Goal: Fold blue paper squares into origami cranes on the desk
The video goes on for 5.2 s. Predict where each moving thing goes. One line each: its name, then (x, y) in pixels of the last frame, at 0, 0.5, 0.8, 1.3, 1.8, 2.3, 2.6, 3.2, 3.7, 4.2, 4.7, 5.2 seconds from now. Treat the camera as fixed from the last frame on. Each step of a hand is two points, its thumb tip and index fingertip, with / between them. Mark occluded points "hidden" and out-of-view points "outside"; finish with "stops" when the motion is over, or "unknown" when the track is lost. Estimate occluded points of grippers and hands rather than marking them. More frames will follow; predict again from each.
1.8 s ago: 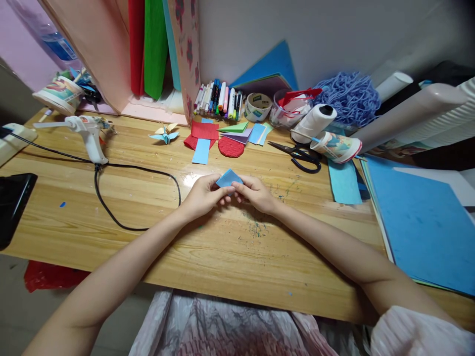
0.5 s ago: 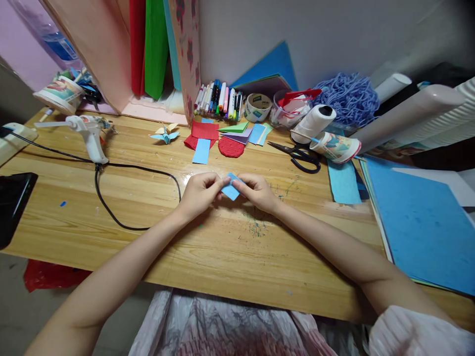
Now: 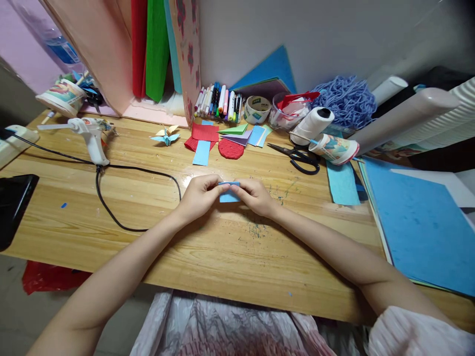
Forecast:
folded blue origami paper: (229, 192) (236, 189) (234, 194) (217, 187) (227, 182) (229, 178) (230, 181) (226, 183) (226, 187) (227, 191) (226, 194) (230, 194)
left hand: (231, 186)/(220, 196) (236, 188)/(229, 204) (233, 191)/(220, 207) (217, 171)/(209, 185) (237, 192)/(230, 193) (227, 179)/(217, 186) (228, 183)/(219, 190) (233, 190)/(229, 192) (233, 184)/(234, 193) (233, 188)/(233, 199) (231, 179)/(232, 200) (236, 190)/(234, 201)
right hand: (231, 188)/(240, 199) (241, 179)/(252, 197) (234, 184)/(238, 193) (227, 205)/(231, 215) (235, 179)/(239, 191) (232, 186)/(238, 198) (234, 178)/(240, 187) (232, 186)/(227, 177) (232, 184)/(228, 178) (233, 186)/(229, 184) (231, 187)/(229, 186) (232, 188)/(230, 189)

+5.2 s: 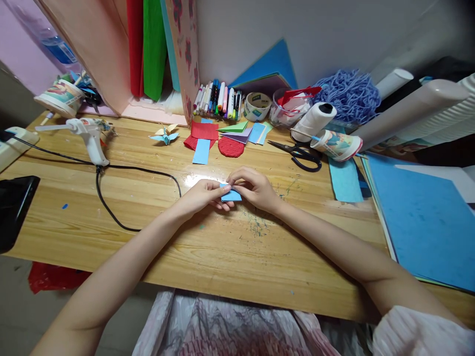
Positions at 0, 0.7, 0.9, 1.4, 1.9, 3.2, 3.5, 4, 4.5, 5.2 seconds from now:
folded blue origami paper: (231, 193) (229, 194) (228, 193) (228, 193) (230, 193) (232, 194) (229, 188) (225, 182) stops
left hand: (236, 188)/(234, 199) (231, 184)/(239, 196) (231, 188)/(238, 197) (233, 189)/(235, 200) (235, 186)/(235, 207) (235, 187)/(233, 205) (235, 183)/(233, 195) (232, 180)/(232, 191) (233, 184)/(231, 189) (235, 186)/(235, 187)
right hand: (233, 186)/(230, 188) (234, 187)/(229, 188) (233, 187)/(228, 188) (232, 186)/(228, 188) (231, 186)/(230, 183) (231, 185)/(232, 187) (232, 183)/(230, 178) (233, 186)/(231, 182) (234, 193)/(230, 190) (231, 186)/(234, 187)

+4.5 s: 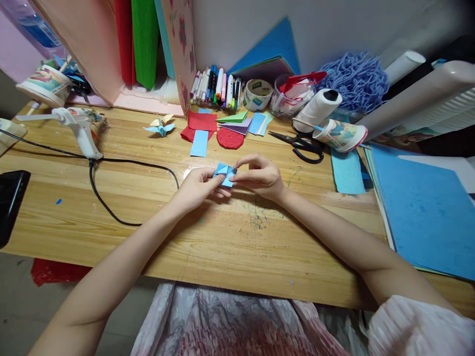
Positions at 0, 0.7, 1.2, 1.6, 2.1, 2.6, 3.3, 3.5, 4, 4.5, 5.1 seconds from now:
left hand: (232, 176)/(230, 182) (234, 178)/(234, 180) (232, 178)/(232, 183) (226, 181)/(229, 184) (228, 179)/(230, 183) (227, 169)/(228, 177) (232, 184)/(231, 179) (221, 174)/(231, 172) (227, 172)/(228, 168) (228, 174)/(227, 164) (228, 178)/(231, 169)
right hand: (233, 186)/(229, 183) (230, 179)/(233, 180) (229, 180)/(235, 166) (228, 179)/(232, 185) (229, 178)/(233, 185) (233, 168)/(234, 178) (233, 173)/(233, 172) (242, 172)/(237, 170) (232, 186)/(227, 183) (232, 177)/(229, 178) (229, 181)/(235, 177)

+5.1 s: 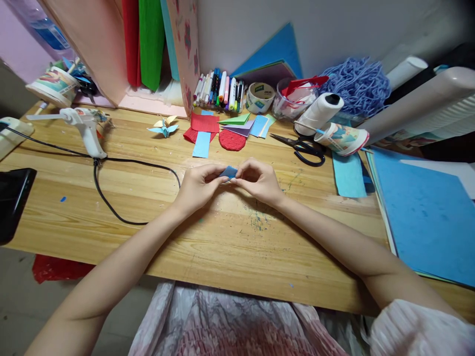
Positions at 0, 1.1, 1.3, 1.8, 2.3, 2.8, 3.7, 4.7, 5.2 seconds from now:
folded blue origami paper: (229, 173) (228, 172) (228, 171) (228, 171) (228, 173) (229, 170) (230, 183) stops
left hand: (229, 179)/(233, 170) (235, 179)/(230, 165) (235, 182)/(230, 166) (235, 180)/(231, 166) (234, 181)/(231, 165) (235, 177)/(235, 168) (234, 177)/(233, 182) stops
right hand: (230, 182)/(236, 179) (230, 182)/(241, 172) (230, 179)/(242, 171) (230, 179)/(241, 172) (229, 182)/(241, 173) (233, 172)/(231, 165) (237, 176)/(233, 179) (234, 174)/(231, 174) (231, 178)/(232, 178)

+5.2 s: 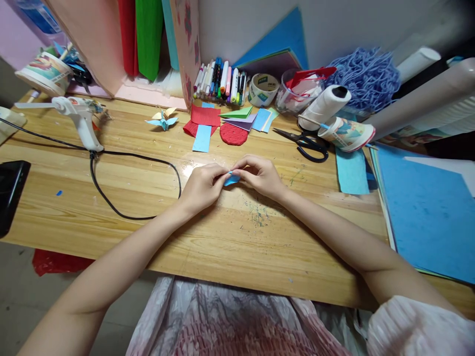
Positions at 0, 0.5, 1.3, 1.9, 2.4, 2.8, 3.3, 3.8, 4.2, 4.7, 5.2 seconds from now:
folded blue origami paper: (232, 179) (231, 179) (231, 171) (228, 171) (230, 173) (228, 168) (231, 172) stops
left hand: (231, 176)/(235, 178) (229, 178)/(233, 177) (227, 168)/(232, 169) (234, 175)/(233, 168) (224, 167)/(225, 168) (223, 162)/(221, 164) (236, 186)/(237, 155) (239, 184)/(234, 160) (238, 181)/(236, 164) (236, 178)/(233, 161) (235, 180)/(229, 164)
right hand: (232, 173)/(233, 173) (231, 174)/(234, 174) (234, 171)/(231, 163) (235, 174)/(234, 174) (231, 182)/(227, 176) (234, 170)/(236, 177) (235, 164)/(241, 176) (232, 174)/(236, 173) (235, 174)/(237, 172) (234, 172)/(234, 169) (235, 174)/(232, 168)

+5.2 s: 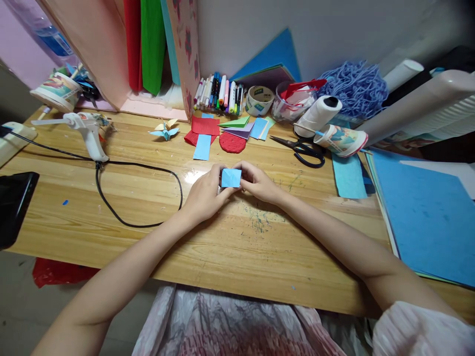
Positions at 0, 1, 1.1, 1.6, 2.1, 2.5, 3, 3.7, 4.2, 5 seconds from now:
folded blue origami paper: (231, 178) (233, 184) (233, 185) (233, 187) (234, 196) (234, 198) (234, 200) (236, 198) (232, 196) (228, 188)
left hand: (235, 187)/(229, 172) (228, 176)/(230, 185) (229, 177)/(231, 188) (226, 180)/(226, 189) (229, 183)/(224, 198) (232, 181)/(225, 198) (229, 181)/(225, 196) (229, 182)/(228, 190) (231, 179)/(230, 189) (219, 171)/(215, 184)
right hand: (234, 181)/(231, 175) (235, 175)/(231, 177) (233, 177)/(230, 178) (230, 178)/(232, 180) (234, 185)/(238, 192) (235, 185)/(236, 192) (232, 185)/(234, 192) (230, 188)/(232, 188) (230, 191)/(233, 190) (239, 195)/(231, 189)

